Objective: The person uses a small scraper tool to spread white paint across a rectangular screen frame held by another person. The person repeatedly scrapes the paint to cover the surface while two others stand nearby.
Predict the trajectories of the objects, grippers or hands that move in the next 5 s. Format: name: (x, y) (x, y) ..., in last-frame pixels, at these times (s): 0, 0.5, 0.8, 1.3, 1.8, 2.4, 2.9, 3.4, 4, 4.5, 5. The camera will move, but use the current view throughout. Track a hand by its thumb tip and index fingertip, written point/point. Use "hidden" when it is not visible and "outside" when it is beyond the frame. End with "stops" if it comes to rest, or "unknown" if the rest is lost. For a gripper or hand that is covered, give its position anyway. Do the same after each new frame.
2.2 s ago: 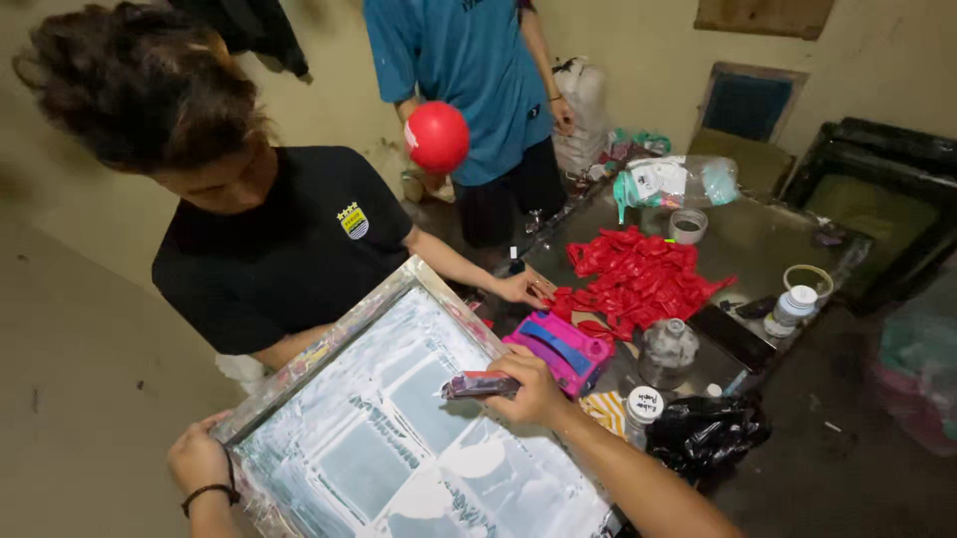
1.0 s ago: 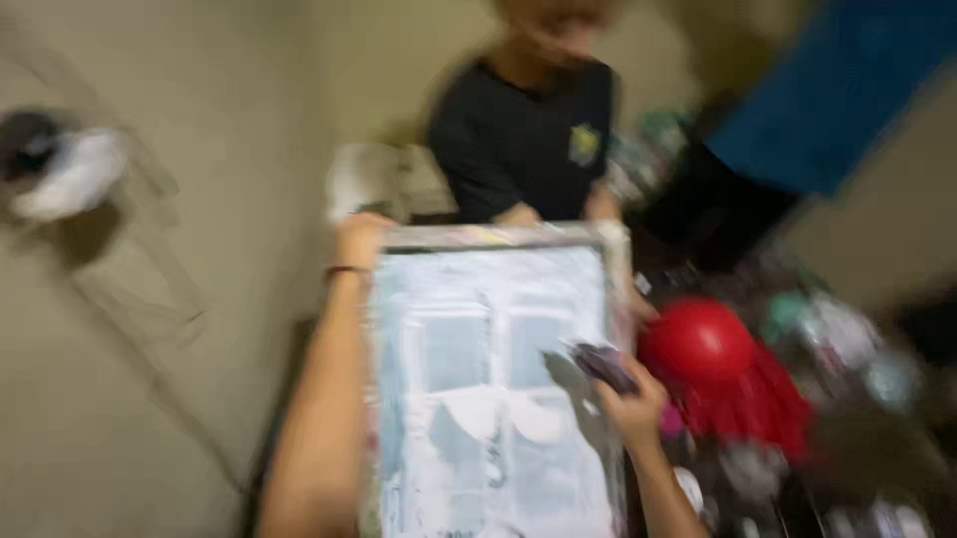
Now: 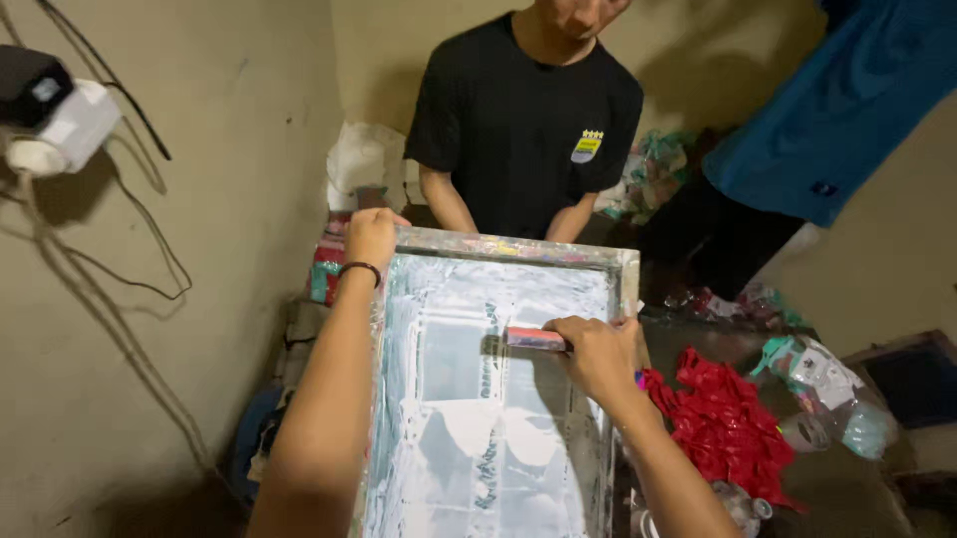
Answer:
paint-stained rectangular printing screen: (490, 411) (481, 416) (483, 421) (498, 397) (494, 396) (490, 410) (475, 393) (462, 360) (494, 384) (493, 398) (488, 391)
small squeegee scraper with red-edged handle: (537, 339) (518, 356) (518, 404) (444, 381) (446, 333) (436, 408) (582, 403) (593, 390) (548, 393) (533, 389) (577, 376)
left hand: (388, 213)/(408, 221) (395, 253)/(402, 263) (389, 261)/(399, 260) (393, 204)/(410, 211) (395, 230)/(405, 237) (400, 255)/(405, 266) (388, 218)/(392, 218) (346, 195)/(371, 204) (380, 208)/(353, 152) (384, 207)/(395, 167) (375, 215)/(394, 178)
right hand: (559, 356)/(547, 331) (540, 362)/(537, 353) (542, 412)/(530, 393) (478, 386)/(471, 379) (464, 348)/(459, 329) (462, 412)/(455, 398) (587, 414)/(592, 395) (585, 399)/(604, 382) (533, 406)/(608, 379) (530, 408)/(594, 336) (575, 394)/(626, 321)

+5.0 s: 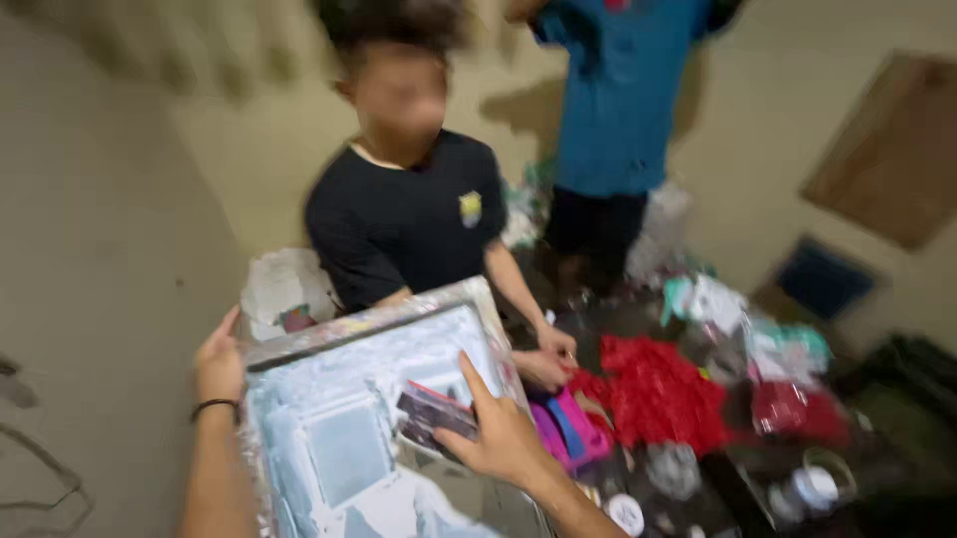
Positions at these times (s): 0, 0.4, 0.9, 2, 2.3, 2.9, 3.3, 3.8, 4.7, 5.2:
paint-stained rectangular printing screen: (401, 466) (403, 446) (405, 462) (410, 472) (427, 481) (435, 498) (432, 484) (411, 477) (441, 481) (411, 478)
small squeegee scraper with red-edged handle: (437, 418) (408, 450) (453, 430) (458, 389) (447, 377) (421, 398) (435, 472) (320, 467) (363, 511) (481, 520)
left hand: (226, 349)/(237, 309) (235, 341)/(222, 318) (221, 351)/(241, 321) (240, 348)/(215, 315) (256, 330)/(273, 323) (294, 375)/(307, 382) (282, 356)/(302, 360) (234, 347)/(265, 346) (304, 367)/(315, 374) (256, 342)/(284, 342)
right hand: (440, 435)/(463, 351) (412, 470)/(420, 390) (452, 448)/(491, 360) (470, 419)/(481, 399) (472, 394)/(454, 363) (447, 401)/(436, 392) (462, 475)/(439, 456) (365, 454)/(337, 443) (391, 509)/(367, 492) (500, 528)/(481, 509)

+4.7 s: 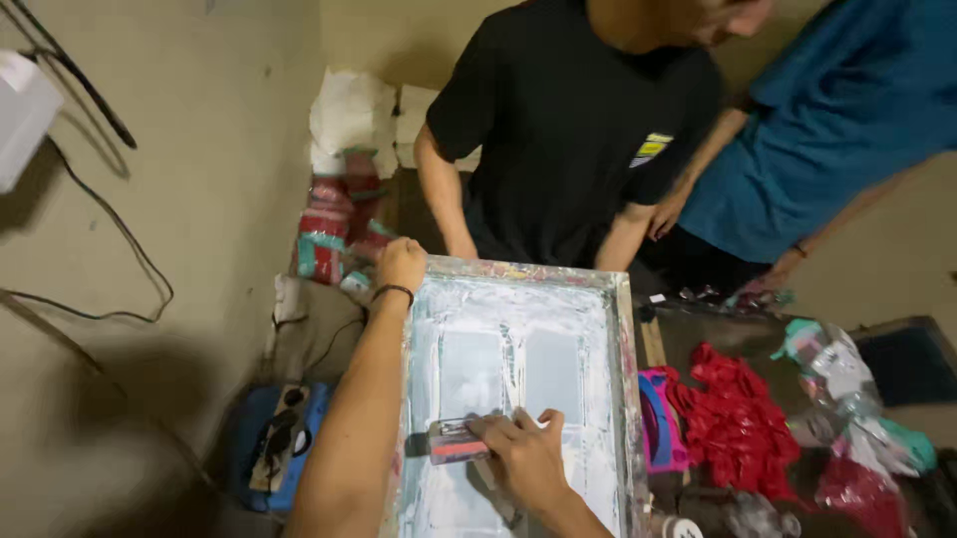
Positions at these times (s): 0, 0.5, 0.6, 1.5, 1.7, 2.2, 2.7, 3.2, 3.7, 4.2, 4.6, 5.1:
paint-stained rectangular printing screen: (511, 418) (518, 429) (526, 435) (507, 424) (505, 411) (521, 420) (515, 418) (519, 417) (514, 413) (517, 424) (515, 431) (501, 420)
small squeegee scraper with red-edged handle: (461, 441) (589, 511) outside outside (586, 490) outside (520, 496) outside (534, 480) (544, 526) (578, 464) (562, 358)
left hand: (409, 245)/(415, 255) (406, 219)/(431, 229) (402, 220)/(429, 233) (433, 220)/(406, 227) (431, 216)/(407, 222) (440, 215)/(412, 219) (435, 215)/(407, 220) (424, 209)/(409, 228) (425, 207)/(403, 226) (427, 214)/(411, 234) (431, 218)/(411, 228) (429, 237)/(411, 248)
right hand: (488, 449)/(471, 425) (605, 527)/(594, 502) outside/(582, 536) outside (606, 481)/(599, 471) outside (547, 506)/(545, 500) outside (553, 495)/(549, 484) outside/(557, 518) (595, 482)/(595, 457) (576, 370)/(575, 353)

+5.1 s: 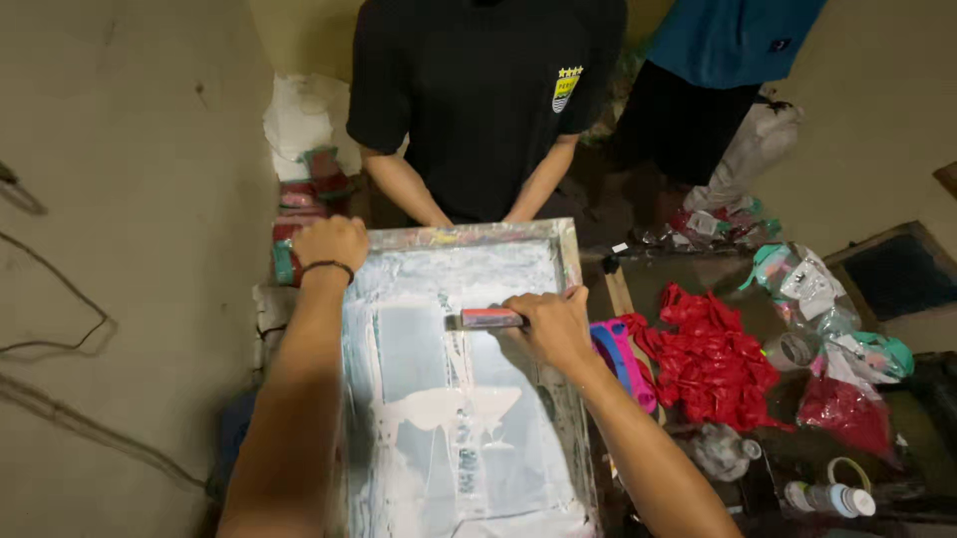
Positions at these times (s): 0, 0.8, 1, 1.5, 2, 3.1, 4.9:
paint-stained rectangular printing screen: (456, 389) (468, 398) (470, 403) (467, 387) (466, 381) (453, 392) (486, 354)
small squeegee scraper with red-edged handle: (492, 318) (433, 408) (411, 439) (395, 334) (399, 368) (577, 388) (599, 335)
left hand: (352, 223)/(341, 237) (349, 219)/(342, 227) (345, 207)/(337, 218) (347, 204)/(341, 218) (366, 246)/(365, 251) (331, 210)/(315, 225) unknown
right hand: (507, 329)/(504, 312) (464, 413)/(448, 392) (448, 433)/(431, 422) (428, 346)/(418, 329) (430, 373)/(420, 367) (570, 395)/(593, 370) (568, 323)/(571, 321)

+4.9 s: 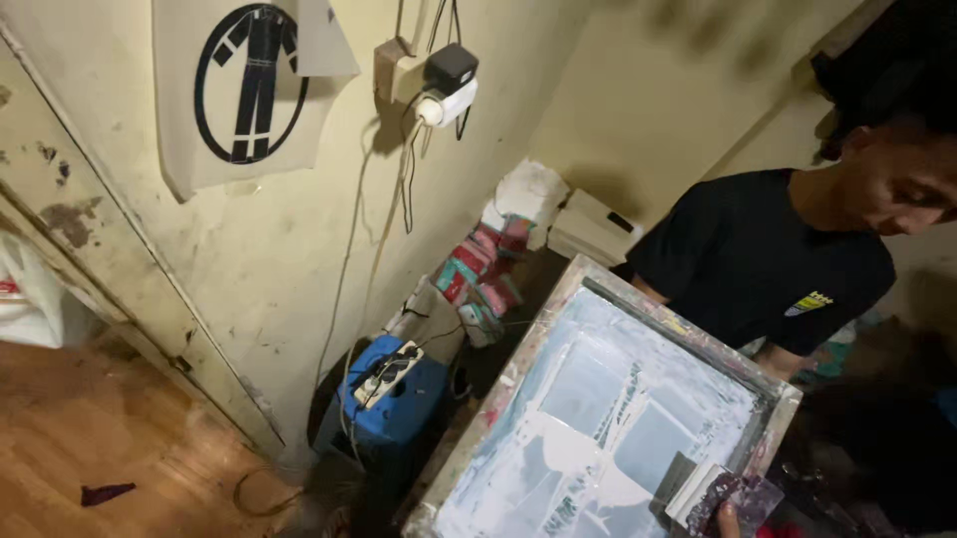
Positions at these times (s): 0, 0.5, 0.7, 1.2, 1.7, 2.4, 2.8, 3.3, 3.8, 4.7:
paint-stained rectangular printing screen: (601, 441) (589, 449) (584, 447) (580, 455) (570, 442) (563, 445) (581, 436) (576, 433) (563, 447) (584, 445)
small squeegee scraper with red-edged handle: (725, 502) (726, 507) (705, 507) (711, 522) (674, 431) (600, 462) (539, 427) (579, 351) (534, 405) (587, 533)
right hand: (700, 468)/(701, 471) (728, 513)/(727, 500) (710, 513)/(705, 505) (715, 529)/(717, 515) (679, 457)/(687, 428) (617, 492)/(614, 458) (564, 448)/(559, 423) (586, 374)/(590, 353) (544, 420)/(545, 405) outside/(600, 526)

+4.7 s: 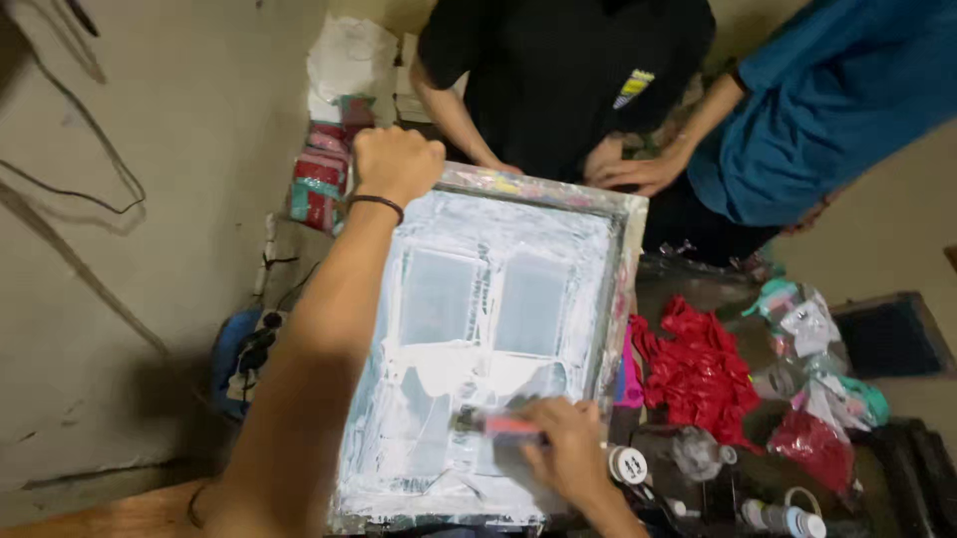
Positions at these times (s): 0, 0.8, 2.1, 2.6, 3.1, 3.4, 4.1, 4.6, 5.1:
small squeegee scraper with red-edged handle: (508, 427) (476, 442) (482, 399) (507, 395) (512, 277) (496, 355) (422, 312) (439, 270) (419, 364)
left hand: (431, 141)/(413, 152) (429, 146)/(412, 157) (419, 141)/(399, 159) (424, 150)/(406, 166) (425, 182)/(409, 200) (424, 183)/(411, 195) (444, 138)/(427, 156) (435, 174)/(426, 184) (433, 186)/(422, 197)
right hand: (522, 442)/(518, 415) (489, 451)/(492, 426) (491, 410)/(491, 386) (526, 413)/(521, 381) (525, 293)/(523, 276) (513, 367)/(511, 348) (455, 320)/(442, 301) (459, 288)/(455, 267) (438, 376)/(430, 354)

